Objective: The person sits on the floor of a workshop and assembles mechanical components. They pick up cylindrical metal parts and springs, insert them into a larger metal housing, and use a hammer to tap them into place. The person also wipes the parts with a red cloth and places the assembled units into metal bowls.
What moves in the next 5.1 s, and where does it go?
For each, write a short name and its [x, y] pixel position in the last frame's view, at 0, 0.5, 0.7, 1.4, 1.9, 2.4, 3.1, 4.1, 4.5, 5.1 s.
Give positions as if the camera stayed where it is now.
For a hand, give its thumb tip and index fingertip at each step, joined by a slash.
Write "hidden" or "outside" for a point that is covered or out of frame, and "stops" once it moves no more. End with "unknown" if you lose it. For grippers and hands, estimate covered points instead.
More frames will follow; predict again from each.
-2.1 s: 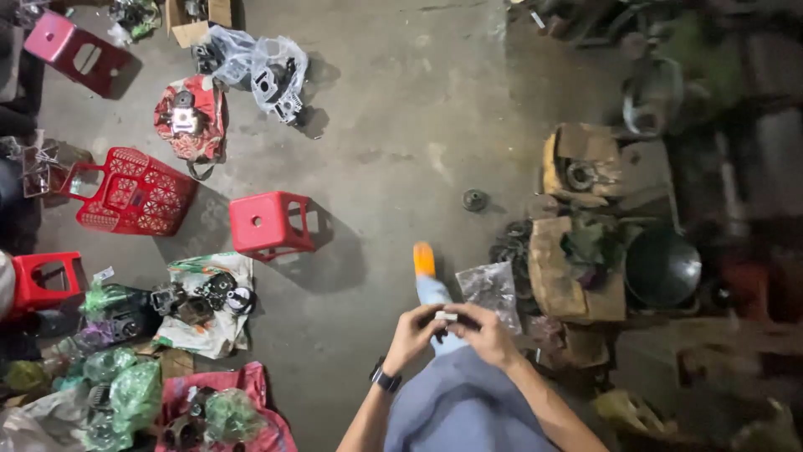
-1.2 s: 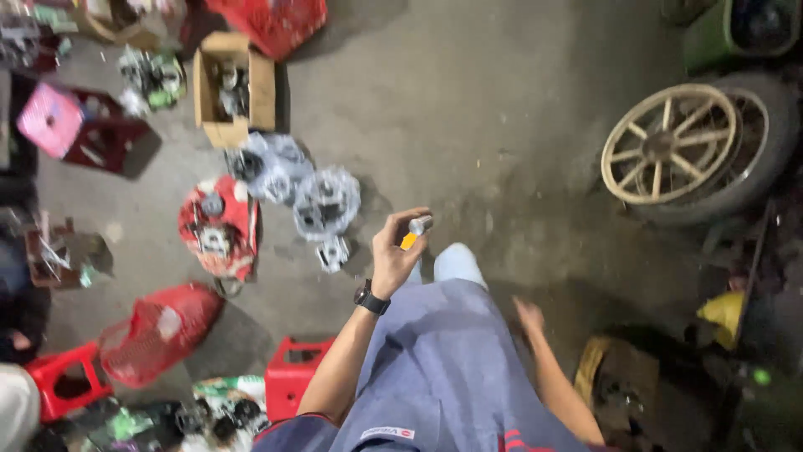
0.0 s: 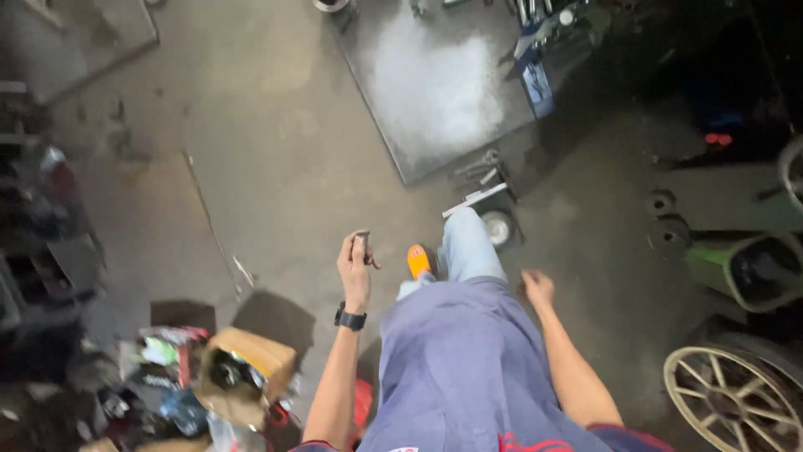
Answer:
short steel crank pin: [363, 239] outside outside outside outside hidden hidden hidden hidden hidden
small steel hammer: hidden outside outside outside outside outside outside [449, 23] stops
shiny steel punch with stepped tip: hidden outside outside outside outside outside outside [444, 8] stops
dark steel punch with flared head: hidden outside outside outside outside outside outside [438, 7] stops
left hand: [359, 239]/[369, 234] outside outside outside outside [414, 19]/[418, 17] outside outside outside outside
right hand: [521, 272]/[522, 275] [514, 111]/[512, 120] outside outside outside outside outside outside outside outside

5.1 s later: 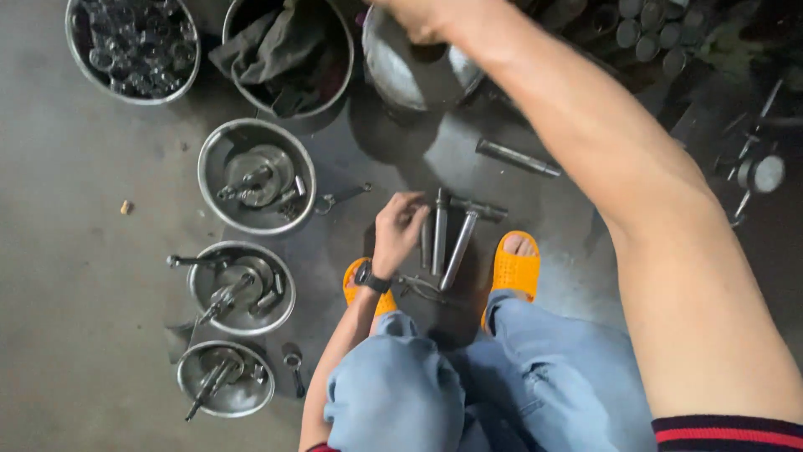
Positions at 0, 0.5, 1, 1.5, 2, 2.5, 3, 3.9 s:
crankshaft half with round web: [218, 375] [218, 375] [218, 375] [218, 375] [218, 375] [221, 385] [219, 387] [336, 234]
heavy round steel anvil with center hole: [423, 53] [427, 58] [427, 77] [421, 109] stops
left hand: [424, 207]/[424, 197] [410, 127]/[401, 119] [379, 130]/[382, 106] [394, 197]/[388, 177] [227, 442]/[220, 443] [209, 415]/[198, 397] [216, 404]/[203, 387] [322, 282]/[308, 253]

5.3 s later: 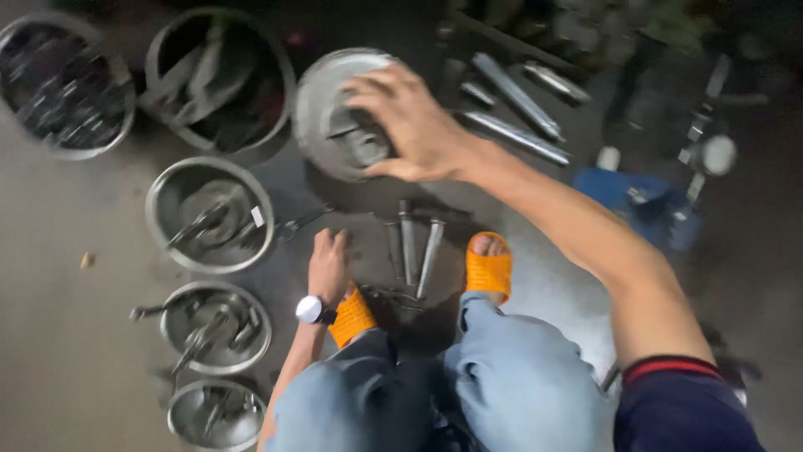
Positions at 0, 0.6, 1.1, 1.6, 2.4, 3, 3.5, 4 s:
left hand: [346, 254]/[346, 232] [366, 250]/[355, 226] [393, 260]/[397, 252] [431, 230]/[438, 235] [351, 285]/[357, 269] [353, 285]/[357, 270] [352, 282]/[356, 268] [349, 276]/[349, 263]
right hand: [362, 174]/[350, 106] [599, 91]/[598, 80] [582, 93]/[589, 107] [589, 62]/[585, 65] [548, 9]/[560, 21] [535, 24]/[540, 18] [533, 26]/[544, 8] unknown

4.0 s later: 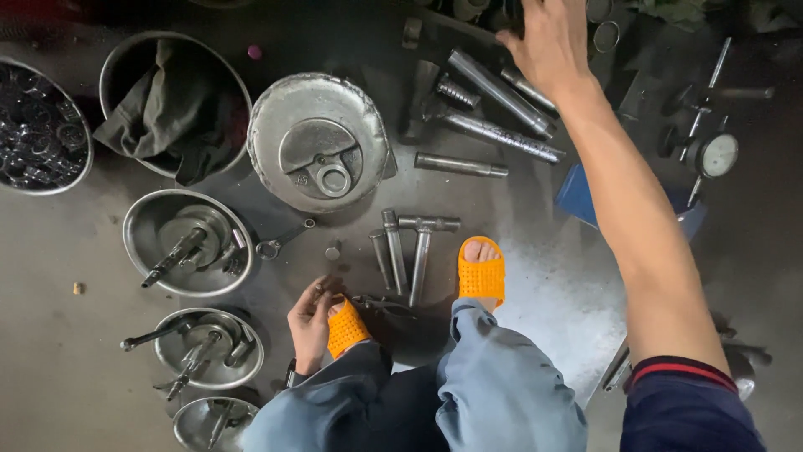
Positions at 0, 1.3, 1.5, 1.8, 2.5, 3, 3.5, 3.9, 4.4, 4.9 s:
short spring-like ribbed steel piece: [458, 92] [472, 177] [440, 215] [428, 222] [425, 229] [411, 206] [302, 161] [459, 178] [459, 207] [459, 207]
tiny steel tool bit: hidden [293, 144] [297, 151] [297, 152] [298, 152] [303, 159] [298, 166] [327, 278] [411, 251] [624, 65]
left hand: [329, 293]/[329, 278] [310, 163]/[303, 161] [306, 163]/[301, 166] [305, 165]/[301, 167] [306, 165]/[301, 166] [308, 169]/[303, 161] [297, 177]/[301, 170] [343, 274]/[337, 266] [417, 267]/[411, 255] [349, 246]/[335, 236]

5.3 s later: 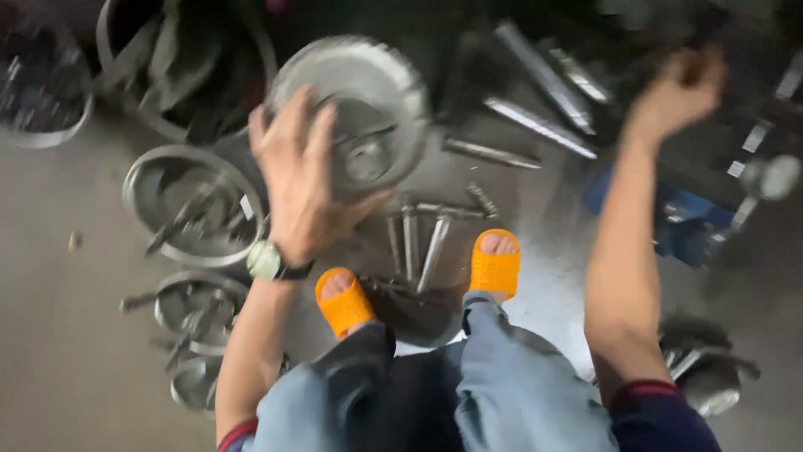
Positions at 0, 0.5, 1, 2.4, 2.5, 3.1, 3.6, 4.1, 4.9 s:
short steel crank pin: [359, 237] [379, 241] [400, 245] [421, 249] [420, 249] [446, 221] [416, 219] [413, 213] [414, 211]
left hand: [393, 189]/[332, 112] [395, 184]/[329, 120] [377, 291]/[363, 262] [393, 175]/[301, 84] [393, 177]/[303, 89] [374, 211]/[318, 163] [345, 184]/[357, 176] [343, 170]/[348, 157] [334, 179]/[345, 158]
right hand: [678, 53]/[704, 39] [356, 250]/[347, 240] [389, 257]/[388, 240] [402, 268]/[396, 247] [400, 270]/[396, 248] [398, 231]/[402, 193] [384, 190]/[369, 182] [371, 185]/[377, 164] [366, 186]/[378, 154]

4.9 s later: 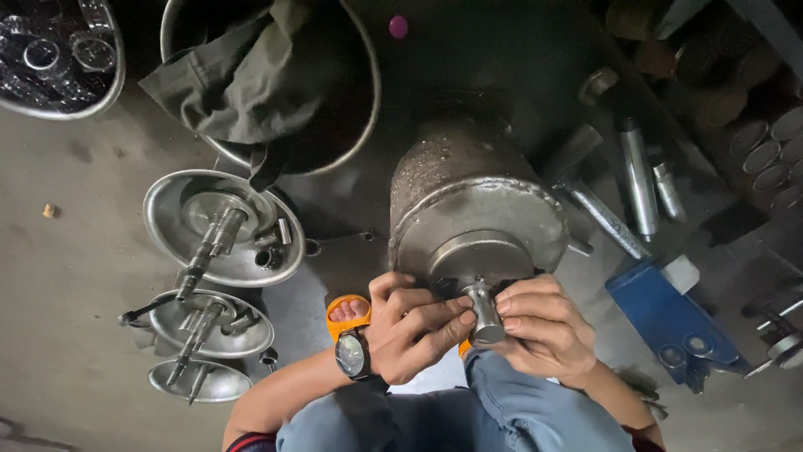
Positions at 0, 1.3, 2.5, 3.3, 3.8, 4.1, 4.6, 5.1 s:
large hammer with steel handle: [600, 215] [600, 215] [600, 215] [600, 215] [600, 215] [600, 215] [606, 226] [657, 374]
left hand: [449, 325]/[472, 314] [445, 327]/[473, 311] [449, 323]/[473, 309] [466, 322]/[472, 311] [468, 326]/[475, 306] [471, 332]/[474, 298] [461, 306]/[474, 289] [472, 313]/[478, 308]
right hand: [479, 336]/[510, 320] [481, 336]/[510, 319] [478, 337]/[510, 320] [474, 334]/[508, 323] [478, 337]/[508, 321] [486, 338]/[502, 321] [575, 202]/[592, 176] [696, 399]/[632, 358]

